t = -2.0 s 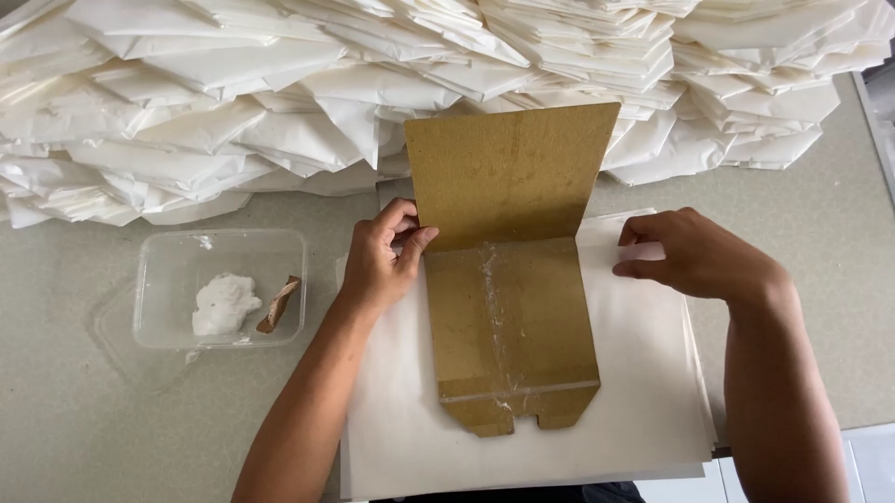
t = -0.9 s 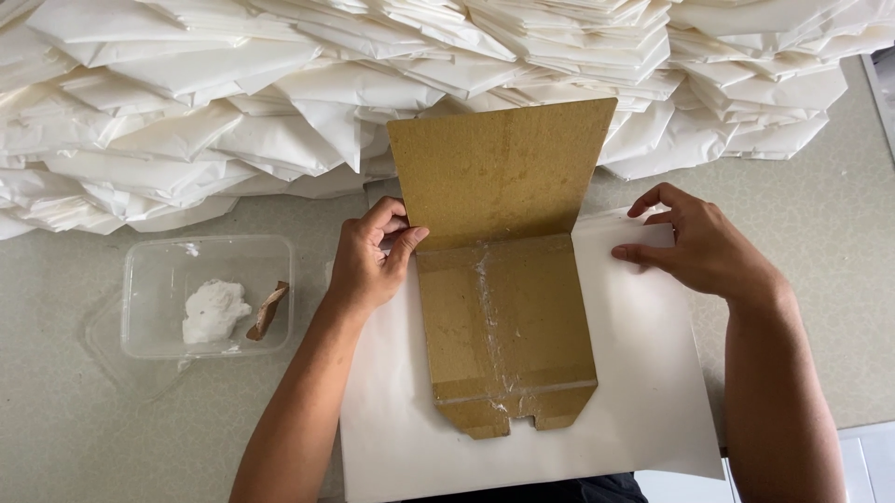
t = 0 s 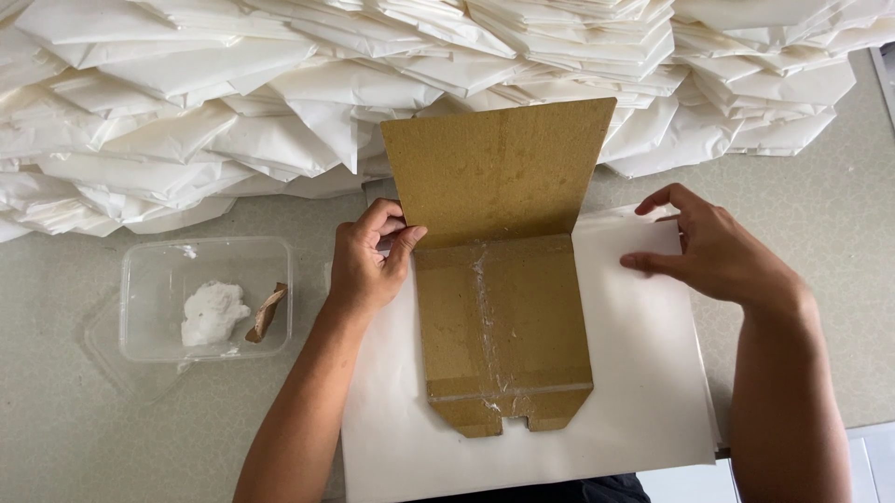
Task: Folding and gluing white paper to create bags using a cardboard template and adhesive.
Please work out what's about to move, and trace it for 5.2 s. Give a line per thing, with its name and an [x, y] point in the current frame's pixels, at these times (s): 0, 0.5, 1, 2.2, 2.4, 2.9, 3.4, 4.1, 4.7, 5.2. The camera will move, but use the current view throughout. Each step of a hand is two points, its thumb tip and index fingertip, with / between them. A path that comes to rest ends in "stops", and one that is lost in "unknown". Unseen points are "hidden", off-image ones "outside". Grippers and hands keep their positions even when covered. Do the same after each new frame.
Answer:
hinged cardboard template: [495, 258] [494, 257] [492, 251] [493, 242] stops
left hand: [424, 228]/[404, 234] [427, 228]/[407, 235] [426, 229]/[406, 234] [494, 288]/[490, 288] [492, 287]/[490, 287] [493, 287]/[490, 287] [495, 280]/[490, 282] [497, 275]/[492, 277] [492, 283]/[489, 285] [492, 283]/[489, 285]
right hand: [627, 263]/[639, 219] [535, 305]/[542, 230] [515, 331]/[495, 297] [572, 253]/[595, 235] [578, 245]/[593, 231] [579, 247]/[592, 230] [590, 339]/[607, 331] [585, 311]/[603, 310] [580, 274]/[600, 257] [588, 369]/[603, 357]

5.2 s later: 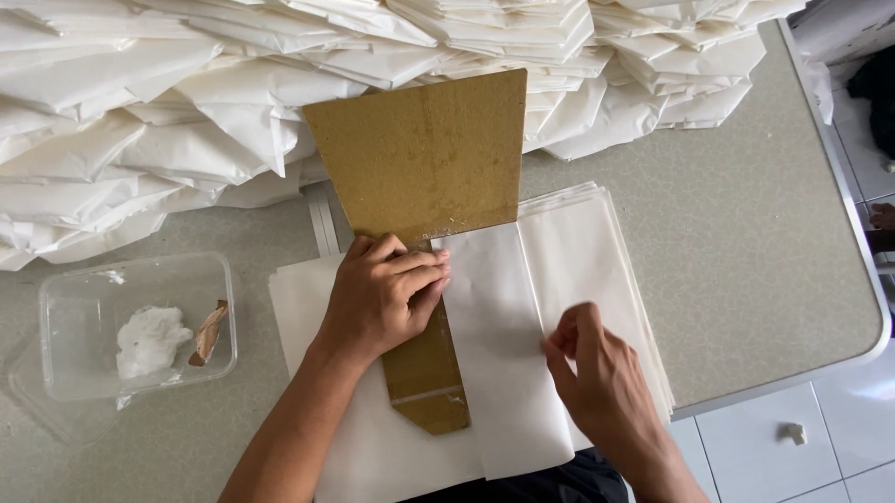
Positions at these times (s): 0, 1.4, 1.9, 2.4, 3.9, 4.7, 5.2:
small brown glue spreader: [208, 333] [208, 333] [208, 333] [208, 333] [208, 333] [127, 320] [148, 327]
left hand: [444, 277]/[442, 280] [451, 276]/[445, 279] [446, 278]/[446, 277] [439, 273]/[439, 276] [377, 251]/[377, 252] [379, 247]/[369, 261] [411, 250]/[395, 258]
right hand: [547, 352]/[561, 338] [540, 257]/[549, 252] [548, 346]/[564, 343] [539, 265]/[541, 256] [435, 241]/[466, 247] [111, 315]/[100, 318] [116, 325]/[103, 337]

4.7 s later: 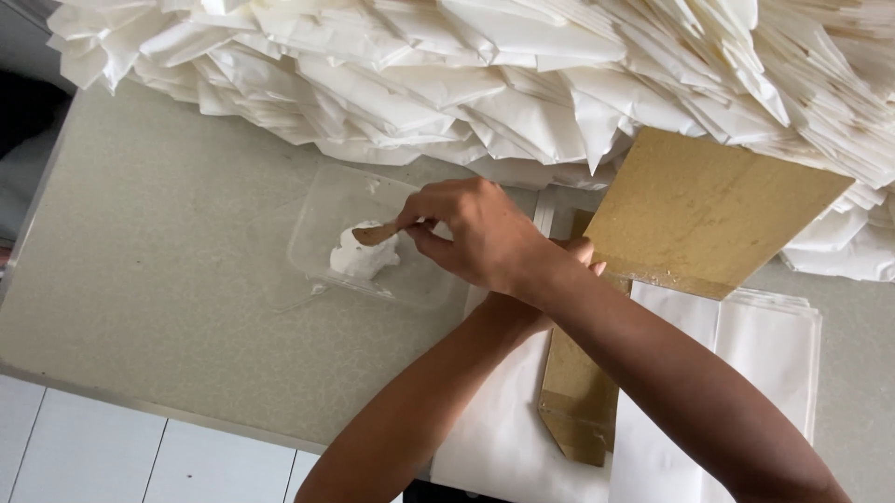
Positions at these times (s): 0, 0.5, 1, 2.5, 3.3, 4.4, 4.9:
small brown glue spreader: [378, 233] [377, 245] [469, 244] [633, 295] [648, 312] [648, 312] [624, 332]
left hand: [592, 271]/[573, 278] [595, 285]/[576, 285] [556, 265]/[547, 249] [590, 261]/[583, 238] stops
right hand: [408, 229]/[399, 227] [391, 236]/[378, 241] [490, 260]/[486, 233] [662, 324]/[634, 307] [697, 327]/[657, 320] [698, 316]/[652, 310] [666, 326]/[627, 329]

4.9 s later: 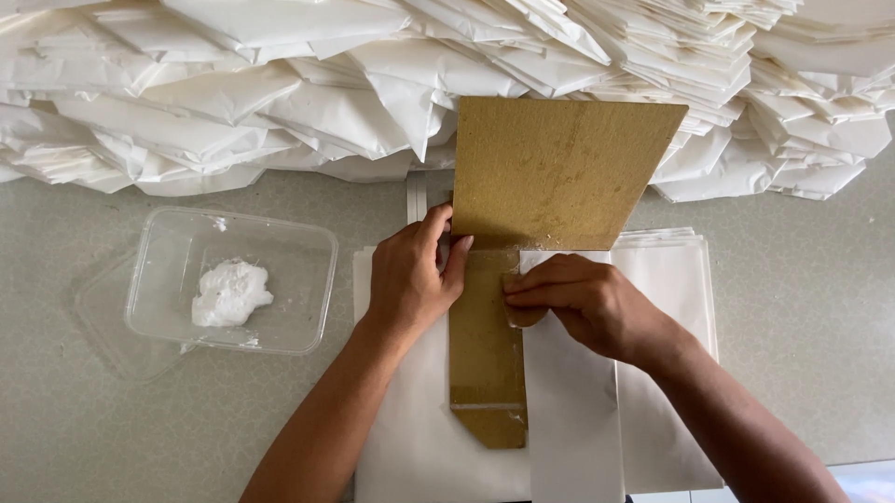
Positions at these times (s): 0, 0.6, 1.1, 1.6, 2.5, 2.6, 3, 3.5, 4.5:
small brown glue spreader: [522, 299] [537, 286] [537, 305] [520, 323] [218, 313] [213, 304] [287, 284] [542, 268] [533, 298]
left hand: [467, 241]/[453, 220] [468, 241]/[454, 218] [467, 241]/[452, 217] [461, 238]/[451, 215] [456, 249]/[451, 220] [462, 248]/[458, 219] [484, 240]/[473, 204] [461, 247]/[451, 218] [460, 245]/[451, 224]
right hand: [548, 289]/[511, 302] [564, 284]/[530, 287] [564, 307]/[536, 312] [550, 332]/[515, 309] [240, 303]/[223, 318] [233, 283]/[204, 291] [308, 277]/[265, 232] [562, 278]/[553, 274] [571, 302]/[528, 313]

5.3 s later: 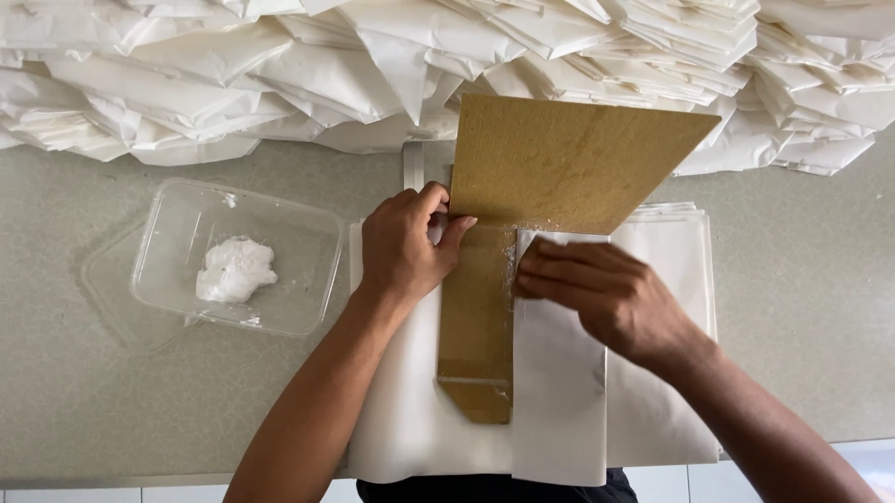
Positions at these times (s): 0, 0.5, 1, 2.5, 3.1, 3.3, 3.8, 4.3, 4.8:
hinged cardboard template: [529, 229] [522, 219] [524, 218] [506, 215] [508, 221] [515, 220] [524, 216] stops
small brown glue spreader: [530, 267] [532, 247] [530, 257] [204, 257] [202, 274] [188, 278] [525, 236] [529, 281] [525, 310]
left hand: [467, 225]/[447, 209] [464, 215]/[443, 211] [458, 217]/[440, 204] [432, 222]/[419, 193] [453, 221]/[435, 196] [458, 216]/[435, 193] [458, 207]/[437, 164] stops
right hand: [564, 281]/[523, 286] [558, 260]/[524, 269] [554, 275]/[520, 277] [219, 264]/[202, 274] [210, 254]/[180, 255] [214, 254]/[173, 235] [545, 255]/[524, 245] [555, 304]/[522, 291] [567, 302]/[528, 332]

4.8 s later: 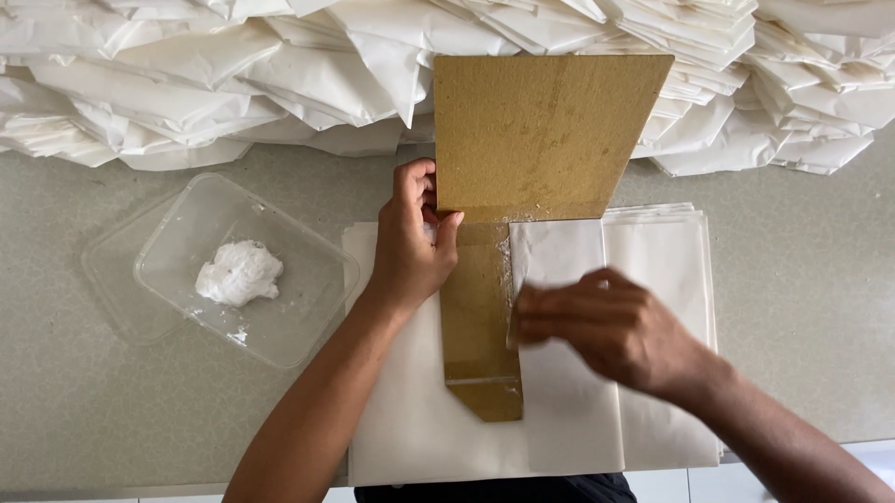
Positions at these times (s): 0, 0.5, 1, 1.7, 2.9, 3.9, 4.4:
small brown glue spreader: [524, 316] [523, 289] [538, 233] [532, 238] [522, 346] [520, 383] [524, 286]
left hand: [458, 214]/[439, 171] [456, 217]/[437, 171] [454, 217]/[437, 171] [454, 218]/[437, 173] [459, 218]/[441, 174] [458, 215]/[441, 218] [457, 215]/[450, 204]
right hand: [567, 307]/[527, 338] [546, 302]/[525, 310] [568, 252]/[537, 244] [549, 240]/[533, 243] [537, 361]/[515, 353] [520, 393]/[519, 407] [535, 306]/[524, 312]

